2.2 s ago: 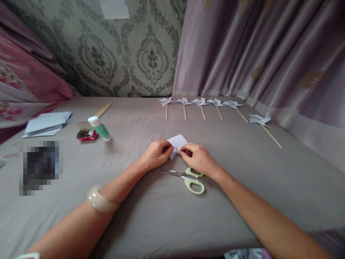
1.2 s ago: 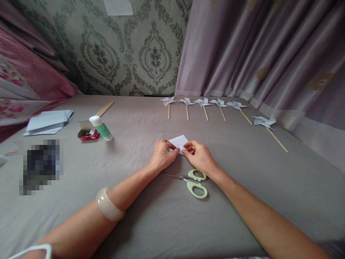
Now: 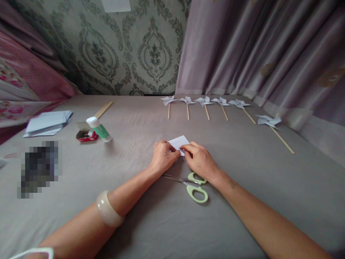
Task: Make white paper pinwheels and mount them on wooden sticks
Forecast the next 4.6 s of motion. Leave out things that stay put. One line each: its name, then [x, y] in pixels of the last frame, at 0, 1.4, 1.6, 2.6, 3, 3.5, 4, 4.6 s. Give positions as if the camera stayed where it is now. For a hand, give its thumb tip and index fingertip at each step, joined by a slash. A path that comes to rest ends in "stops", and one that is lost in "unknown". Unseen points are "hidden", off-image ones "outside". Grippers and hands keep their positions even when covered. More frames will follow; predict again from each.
left hand: [177, 151]/[176, 153] [168, 144]/[169, 147] [167, 143]/[167, 146] [167, 142]/[167, 144] [169, 144]/[169, 147] [176, 157]/[175, 154] [178, 159]/[175, 153] [170, 150]/[171, 152]
right hand: [186, 151]/[180, 149] [184, 151]/[181, 154] [182, 150]/[180, 154] [187, 146]/[182, 146] [197, 138]/[199, 140] [197, 146]/[197, 148] [199, 146]/[200, 149] [196, 158]/[193, 153]

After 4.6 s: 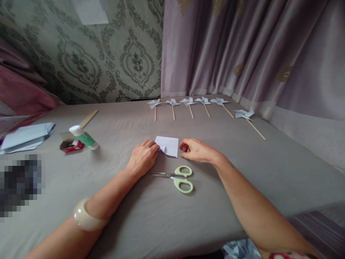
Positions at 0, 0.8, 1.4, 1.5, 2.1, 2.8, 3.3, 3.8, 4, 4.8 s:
white paper pinwheel: [167, 147] [163, 142] [163, 142] [163, 142] [162, 140] [162, 147] stops
right hand: [182, 155]/[179, 150] [169, 151]/[167, 151] [169, 149]/[168, 151] [170, 151]/[167, 151] [167, 151]/[166, 151] [166, 156]/[165, 159] [165, 149]/[163, 149] [164, 149]/[163, 150] [164, 149]/[162, 150] [163, 149]/[160, 151]

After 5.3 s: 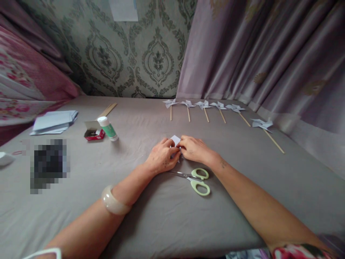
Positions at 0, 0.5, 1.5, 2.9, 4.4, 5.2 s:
left hand: [179, 154]/[178, 155] [179, 155]/[177, 156] [179, 156]/[175, 158] [170, 144]/[171, 147] [163, 137]/[166, 136] [164, 137]/[167, 136]
right hand: [182, 148]/[178, 151] [184, 148]/[177, 147] [181, 150]/[178, 153] [186, 145]/[178, 144] [189, 143]/[192, 145] [178, 154]/[176, 153]

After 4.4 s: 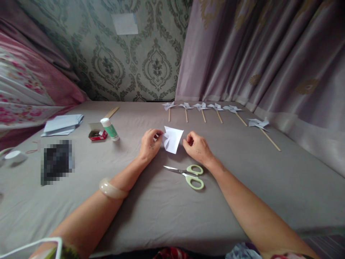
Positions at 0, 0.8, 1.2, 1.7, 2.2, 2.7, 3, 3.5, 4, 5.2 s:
left hand: [161, 136]/[163, 136] [162, 136]/[164, 135] [163, 139]/[167, 137] [169, 146]/[170, 147] [169, 151]/[171, 152] stops
right hand: [185, 141]/[188, 143] [175, 152]/[173, 151] [174, 154]/[175, 155] [174, 154]/[174, 155] [174, 152]/[173, 153] [174, 148]/[174, 146] [174, 148]/[175, 144] [174, 148]/[173, 145] stops

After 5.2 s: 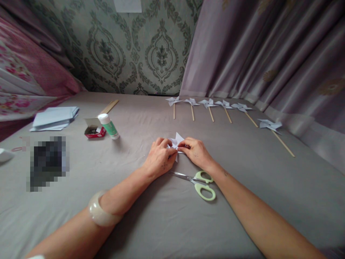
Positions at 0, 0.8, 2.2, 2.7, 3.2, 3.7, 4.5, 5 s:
left hand: [176, 153]/[178, 155] [176, 154]/[178, 155] [176, 154]/[178, 155] [176, 154]/[178, 155] [171, 143]/[172, 145] [168, 141]/[169, 143] [169, 144]/[170, 146] [172, 151]/[168, 154]
right hand: [179, 148]/[177, 148] [178, 148]/[177, 149] [185, 148]/[176, 147] [179, 148]/[175, 150] [189, 146]/[179, 143] [183, 149]/[177, 150] [189, 146]/[180, 146] [196, 143]/[189, 139]

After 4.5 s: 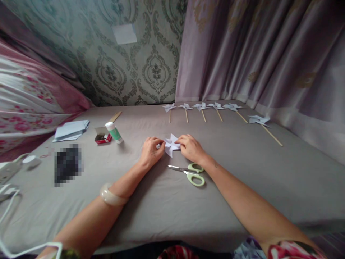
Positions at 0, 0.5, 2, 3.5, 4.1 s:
left hand: [164, 143]/[166, 145] [168, 149]/[165, 152] [159, 139]/[162, 138] [170, 151]/[172, 151] [170, 152]/[173, 152]
right hand: [182, 144]/[175, 144] [189, 141]/[183, 138] [176, 149]/[176, 151] stops

